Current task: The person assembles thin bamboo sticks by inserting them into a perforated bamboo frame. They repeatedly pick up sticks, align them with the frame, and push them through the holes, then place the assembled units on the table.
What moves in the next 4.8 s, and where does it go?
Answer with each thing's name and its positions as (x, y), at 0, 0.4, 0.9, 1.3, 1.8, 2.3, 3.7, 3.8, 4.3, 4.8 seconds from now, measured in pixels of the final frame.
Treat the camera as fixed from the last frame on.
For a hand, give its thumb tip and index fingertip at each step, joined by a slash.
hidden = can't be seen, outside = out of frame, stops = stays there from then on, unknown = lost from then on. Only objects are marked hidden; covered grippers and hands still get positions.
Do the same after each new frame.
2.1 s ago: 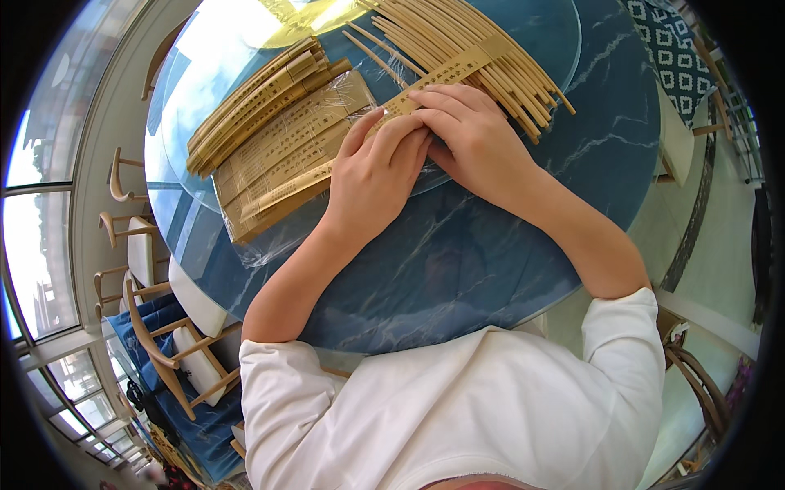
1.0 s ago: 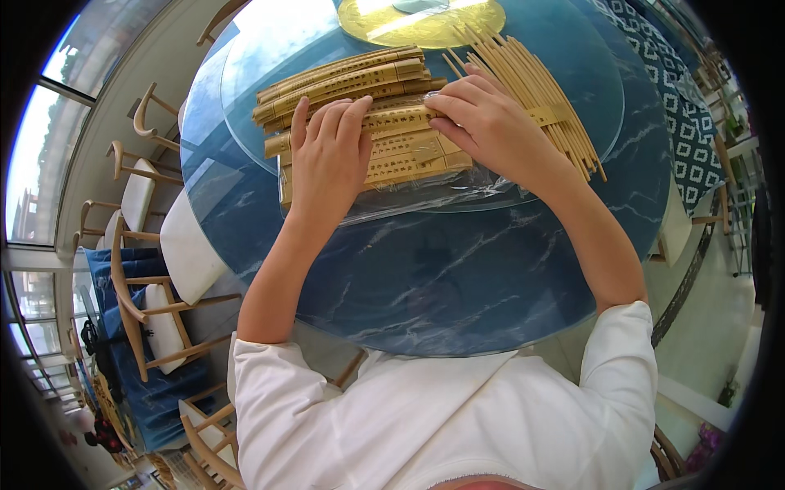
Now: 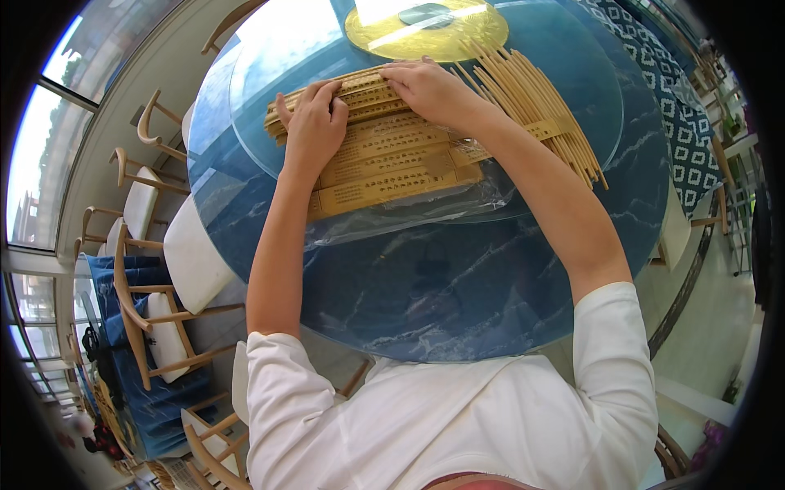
printed brown paper chopstick sleeve: (491, 145) (491, 145) (523, 122) (491, 106) (398, 149) (399, 146) (430, 137) stops
left hand: (335, 99)/(334, 83) (429, 156)/(430, 117) (510, 138)/(509, 110) (458, 125)/(463, 96) (398, 166)/(391, 129) (451, 122)/(448, 107) (458, 130)/(467, 116) (459, 133)/(465, 115) (460, 137)/(462, 126) (465, 138)/(468, 129)
right hand: (390, 81)/(380, 68) (497, 119)/(479, 99) (545, 127)/(540, 117) (555, 117)/(552, 86) (545, 188)/(555, 189) (558, 192)/(560, 187) (658, 143)/(639, 136) (659, 144)/(639, 137) (661, 147)/(642, 140) (665, 151)/(646, 143)

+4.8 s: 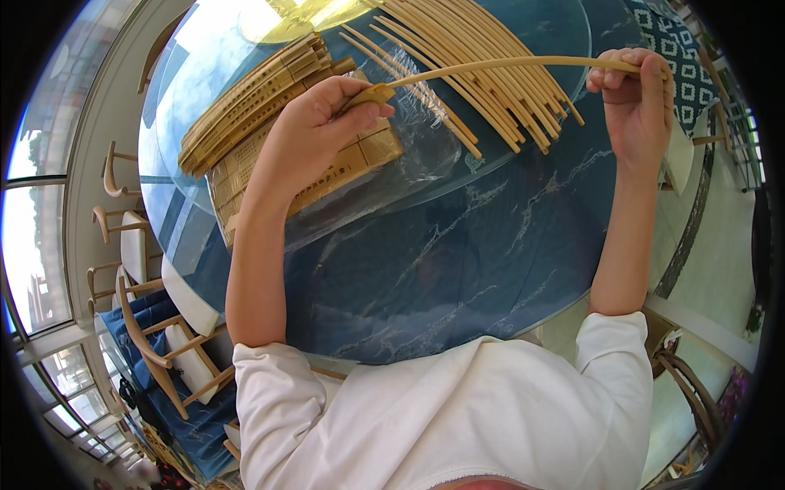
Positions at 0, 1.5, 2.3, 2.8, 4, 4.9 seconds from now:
printed brown paper chopstick sleeve: (341, 118) (343, 124) (349, 125) (355, 132) (361, 140) (355, 142)
thin bamboo chopstick: (524, 60) (534, 79) (534, 74) (539, 76) (543, 91) (548, 89)
left hand: (374, 107)/(380, 94) (378, 104)/(382, 101) (381, 121)/(386, 105) (383, 121)/(394, 109) (392, 142)/(401, 126) (389, 140)/(401, 121)
right hand: (655, 69)/(626, 60) (680, 93)/(646, 81) (677, 80)/(647, 73) (686, 83)/(657, 75) (689, 83)/(656, 76) (700, 94)/(665, 80)

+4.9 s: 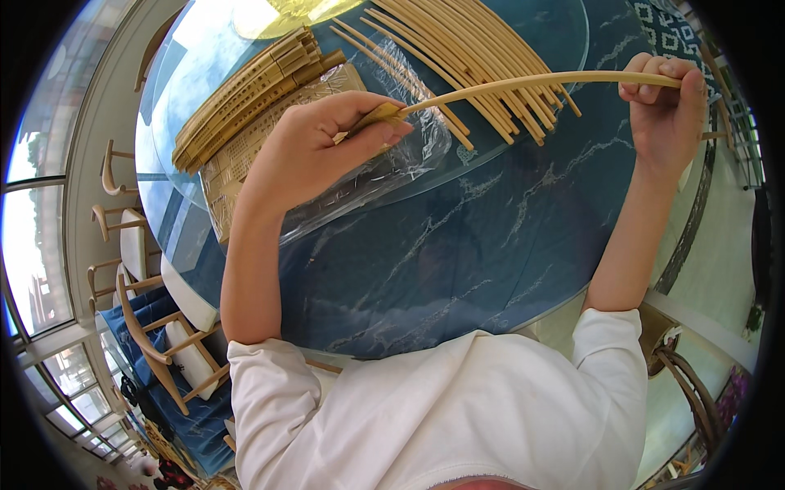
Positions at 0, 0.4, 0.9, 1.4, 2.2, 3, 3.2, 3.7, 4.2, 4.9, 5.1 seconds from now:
printed brown paper chopstick sleeve: (345, 135) (349, 157) (347, 182) (354, 148) (364, 146) (373, 155) (374, 157) (361, 152) (363, 157) (356, 152) (356, 151)
thin bamboo chopstick: (542, 78) (543, 88) (547, 88) (552, 92) (550, 90) (537, 83) (533, 83) (523, 77) (524, 78) (519, 81) (515, 80)
left hand: (379, 132)/(391, 113) (382, 112)/(388, 114) (374, 129)/(398, 107) (378, 132)/(400, 100) (394, 145)/(417, 110) (403, 150)/(429, 111) (405, 153)/(436, 112) (396, 145)/(407, 120) (397, 155)/(407, 131) (395, 151)/(396, 136) (403, 156)/(399, 140)
right hand: (701, 85)/(664, 69) (709, 114)/(669, 89) (712, 112)/(673, 86) (707, 104)/(670, 86) (684, 73)/(654, 71) (659, 42)/(637, 52) (652, 37)/(631, 49) (639, 29)/(621, 54) (640, 28)/(619, 51) (643, 29)/(619, 47) (635, 27)/(614, 45)

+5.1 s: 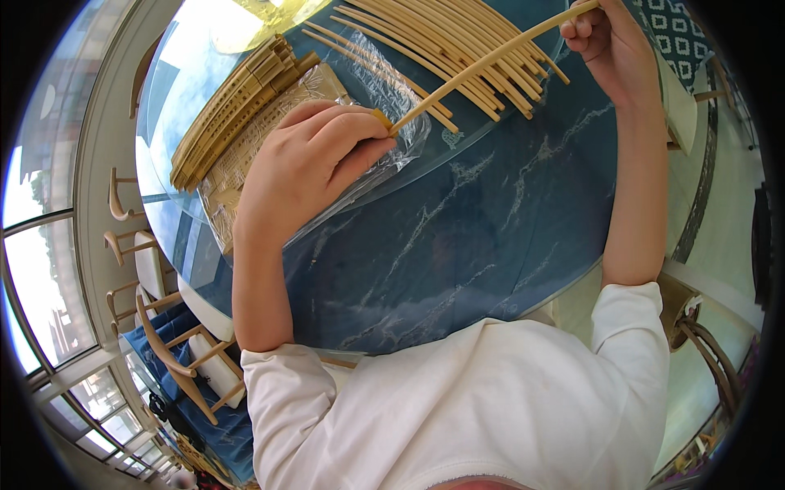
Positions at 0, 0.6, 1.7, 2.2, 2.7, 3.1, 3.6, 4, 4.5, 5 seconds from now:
printed brown paper chopstick sleeve: (337, 149) (332, 153) (311, 145) (312, 154) (303, 155) (304, 148) (313, 149) (306, 151) (297, 159) (304, 157)
thin bamboo chopstick: (494, 55) (477, 56) (419, 81) (407, 95) (400, 102) (394, 99) (399, 107) (396, 100) hidden hidden
left hand: (386, 148)/(379, 133) (385, 145)/(373, 131) (380, 133)/(362, 97) (375, 131)/(352, 106) (377, 130)/(365, 123) (373, 127)/(368, 124) (381, 127)/(376, 125) (375, 123)/(366, 121) (376, 124)/(365, 125) (373, 126)/(362, 127)
right hand: outside/(592, 4) outside/(556, 8) (502, 49)/(492, 43) (495, 66)/(481, 50) (488, 79)/(468, 58) (485, 70)/(486, 62) (415, 108)/(421, 93) (423, 101)/(434, 93) (436, 87)/(436, 81) (462, 99)/(473, 90)

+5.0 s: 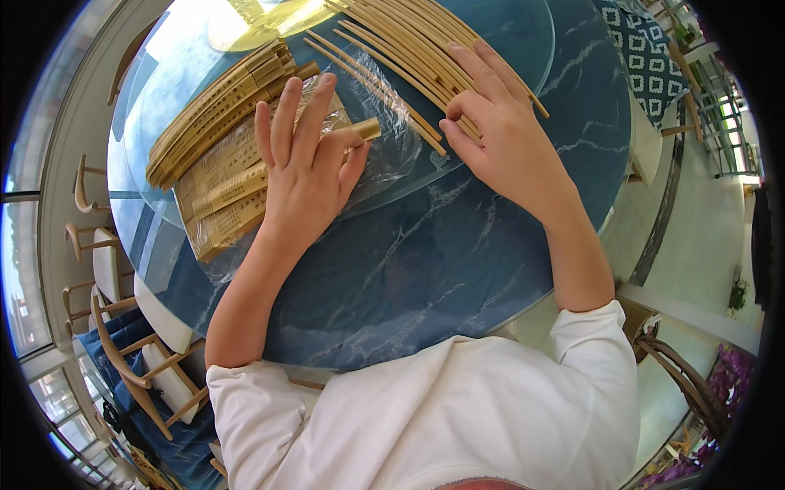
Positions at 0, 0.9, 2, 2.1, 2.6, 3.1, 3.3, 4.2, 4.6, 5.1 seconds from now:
printed brown paper chopstick sleeve: (288, 165) (267, 161) (265, 154) (264, 154) (262, 154) (272, 162) (277, 164) (283, 172) (289, 171) (301, 170)
thin bamboo chopstick: (379, 80) (491, 47) (445, 67) (428, 74) (381, 96) (377, 118) (386, 123) (385, 131) (387, 131) hidden
left hand: (359, 143)/(349, 143) (338, 116)/(329, 112) (331, 105)/(321, 104) (331, 104)/(323, 104) (337, 108)/(329, 105) (363, 121)/(354, 115) (371, 126)/(365, 119) (373, 141)/(371, 132) (375, 140)/(373, 131) (384, 147)/(382, 137)
right hand: (448, 126)/(459, 119) (620, 38)/(598, 45) (546, 42)/(542, 65) (534, 43)/(530, 69) (449, 89)/(471, 57) (397, 141)/(412, 92) (389, 152)/(400, 102) (396, 163)/(402, 116) (394, 164)/(400, 130) (406, 141)/(405, 123)

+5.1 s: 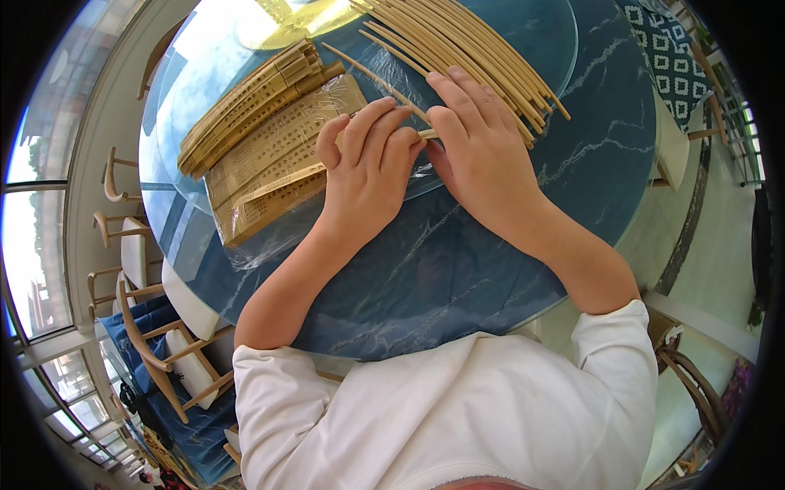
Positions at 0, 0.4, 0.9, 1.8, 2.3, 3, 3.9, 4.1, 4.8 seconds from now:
printed brown paper chopstick sleeve: (331, 163) (360, 135) (353, 136) (347, 136) (343, 133) (314, 143) (237, 96) stops
left hand: (412, 142)/(410, 133) (380, 147)/(379, 119) (367, 157)/(344, 119) (390, 177)/(340, 124) (379, 165)/(324, 115) (320, 151)/(307, 131) (213, 126)/(209, 113) (217, 127)/(212, 113) (220, 129)/(212, 113)
right hand: (434, 137)/(432, 119) (454, 119)/(449, 104) (462, 116)/(449, 85) (426, 142)/(421, 107) (424, 131)/(417, 104) (397, 117)/(379, 101) (263, 84)/(254, 77) (263, 87)/(255, 79) (265, 97)/(253, 89)

